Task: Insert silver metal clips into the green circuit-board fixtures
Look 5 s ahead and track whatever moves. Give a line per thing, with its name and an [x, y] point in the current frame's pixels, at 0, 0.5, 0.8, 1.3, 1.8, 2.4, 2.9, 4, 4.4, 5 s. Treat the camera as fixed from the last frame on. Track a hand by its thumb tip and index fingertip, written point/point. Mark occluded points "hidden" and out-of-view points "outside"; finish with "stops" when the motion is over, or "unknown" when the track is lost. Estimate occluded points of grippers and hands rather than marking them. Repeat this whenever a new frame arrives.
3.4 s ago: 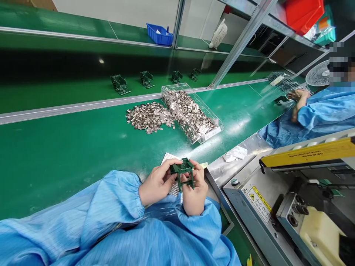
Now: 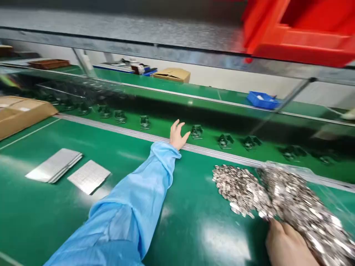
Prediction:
green plastic fixture: [145, 123] [147, 122] [168, 151] [182, 223] [197, 258] outside outside outside outside outside
left hand: [185, 132]/[179, 123] [150, 122]/[143, 116] [168, 151]/[165, 143] [171, 243]/[184, 187] outside/[204, 241] outside/[205, 247] outside/[202, 246] outside/[200, 245] outside outside

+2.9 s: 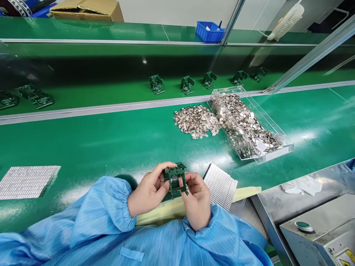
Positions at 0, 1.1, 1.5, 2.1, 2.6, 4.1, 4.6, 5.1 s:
green plastic fixture: [176, 180] [173, 182] [184, 189] [233, 180] [232, 180] [236, 188] [238, 193] hidden
silver gridded sticker sheet: [220, 186] [220, 186] [220, 186] [212, 197] [212, 200] [219, 197] stops
left hand: [171, 181]/[175, 167] [174, 180]/[172, 167] [193, 194]/[187, 174] [246, 189]/[235, 171] [239, 186]/[234, 170] [235, 190]/[238, 176] [243, 201]/[244, 182] unknown

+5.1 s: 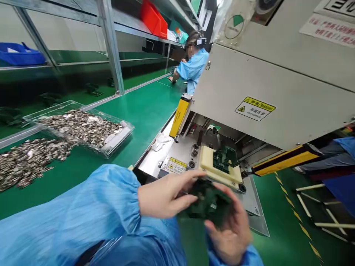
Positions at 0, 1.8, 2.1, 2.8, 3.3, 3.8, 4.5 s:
green plastic fixture: [225, 159] [27, 143] outside outside stops
green plastic fixture: hidden hidden hidden hidden hidden outside [38, 218]
small silver metal clip: hidden hidden hidden hidden [53, 172] [52, 187] [37, 216]
left hand: [192, 193]/[206, 170] outside outside unknown

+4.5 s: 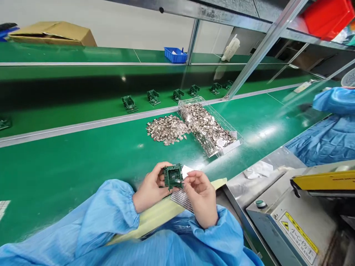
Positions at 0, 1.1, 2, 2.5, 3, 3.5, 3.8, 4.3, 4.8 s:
green plastic fixture: [173, 177] [172, 185] [195, 206] [203, 173] [206, 176] [203, 176] [205, 180] [208, 186] [249, 242]
silver gridded sticker sheet: [184, 191] [184, 191] [184, 191] [194, 198] [192, 196] [194, 192] stops
left hand: [179, 190]/[173, 169] [171, 184]/[172, 172] [195, 205]/[199, 192] [205, 179]/[208, 167] [202, 178]/[209, 168] [201, 178]/[203, 165] [201, 182]/[203, 170] [201, 187]/[206, 176] [244, 239]/[258, 212]
right hand: [182, 180]/[187, 175] [174, 186]/[182, 182] [211, 210]/[211, 208] [198, 206]/[191, 216] [195, 206]/[192, 216] [219, 205]/[214, 200] [211, 186]/[210, 185] [209, 185]/[214, 183] outside/[289, 240]

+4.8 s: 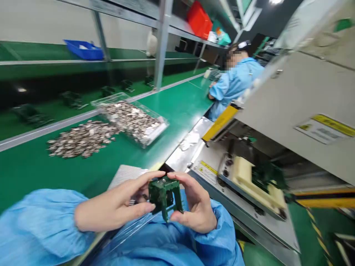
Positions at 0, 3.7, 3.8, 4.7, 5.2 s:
green plastic fixture: hidden outside outside [22, 198] [103, 190]
small silver metal clip: hidden hidden hidden [114, 143] [114, 189]
left hand: [155, 198]/[167, 171] outside outside [43, 202]/[27, 179] [110, 197]/[104, 180]
right hand: [173, 222]/[177, 178] [164, 136]/[171, 126] [139, 137]/[141, 133] [112, 144]/[114, 146] [112, 186]/[121, 178]

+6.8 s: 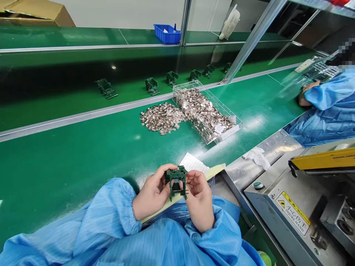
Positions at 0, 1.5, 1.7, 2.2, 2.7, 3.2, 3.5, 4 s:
green plastic fixture: [176, 182] [211, 166] [212, 167] [208, 160] [210, 165] [212, 168] [212, 169] [287, 251]
silver gridded sticker sheet: [192, 166] [203, 192] [202, 190] stops
left hand: [174, 181]/[176, 170] [209, 169]/[212, 156] [213, 169]/[214, 156] [211, 164]/[208, 151] [205, 167]/[209, 154] [205, 170]/[209, 157] [207, 173]/[210, 158] [266, 232]/[282, 207]
right hand: [179, 182]/[186, 176] [199, 190]/[192, 198] [199, 191]/[191, 198] [196, 197]/[197, 203] [211, 169]/[209, 169] [213, 168]/[210, 170] [212, 168]/[217, 171] outside/[319, 243]

